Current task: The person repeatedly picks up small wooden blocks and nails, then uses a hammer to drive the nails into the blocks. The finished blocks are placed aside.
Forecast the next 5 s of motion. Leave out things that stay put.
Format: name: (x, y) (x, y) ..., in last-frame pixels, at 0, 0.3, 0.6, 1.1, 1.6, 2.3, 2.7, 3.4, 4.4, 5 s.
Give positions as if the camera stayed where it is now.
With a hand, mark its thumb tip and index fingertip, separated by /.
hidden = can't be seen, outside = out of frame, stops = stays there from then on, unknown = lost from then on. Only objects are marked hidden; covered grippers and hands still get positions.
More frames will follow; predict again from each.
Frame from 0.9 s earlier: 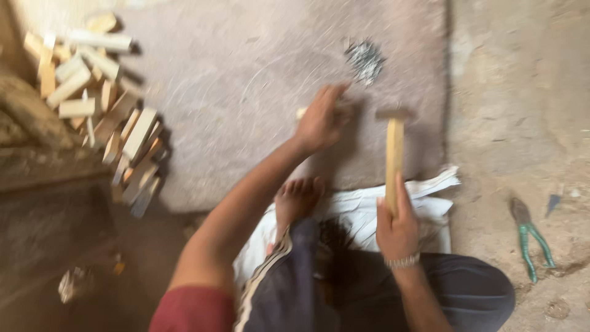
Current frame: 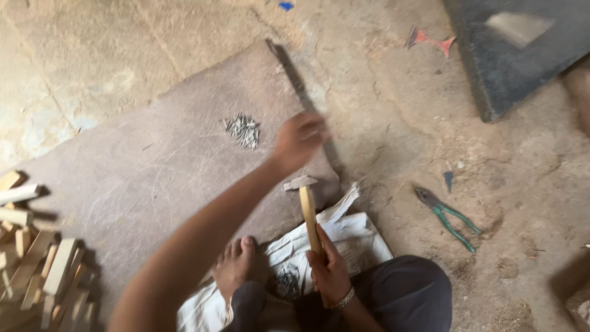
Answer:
hammer with wooden handle: (311, 224) (308, 219) (307, 219) (299, 221) (304, 224) (303, 226) (305, 229) (272, 213) (303, 234) (269, 210)
small pale wooden block: (60, 266) (60, 266) (42, 248) (125, 207) (234, 188) (222, 193) (222, 193) (222, 193) (223, 191) (217, 193)
small metal nail: hidden hidden hidden hidden hidden hidden hidden (230, 191) (242, 180) hidden
left hand: (328, 131)/(328, 117) (101, 230)/(92, 219) (52, 255)/(19, 257) (102, 203)/(123, 198) (236, 181)/(241, 176) (231, 149)/(230, 145) (250, 139)/(240, 139) (226, 196)/(229, 191) (239, 182)/(243, 176) (242, 188)/(222, 160)
right hand: (309, 253)/(319, 227) (305, 251)/(317, 223) (303, 250)/(319, 219) (295, 251)/(307, 219) (300, 254)/(312, 224) (299, 258)/(312, 227) (300, 258)/(313, 228) (275, 248)/(282, 221) (301, 264)/(311, 233) (270, 253)/(277, 226)

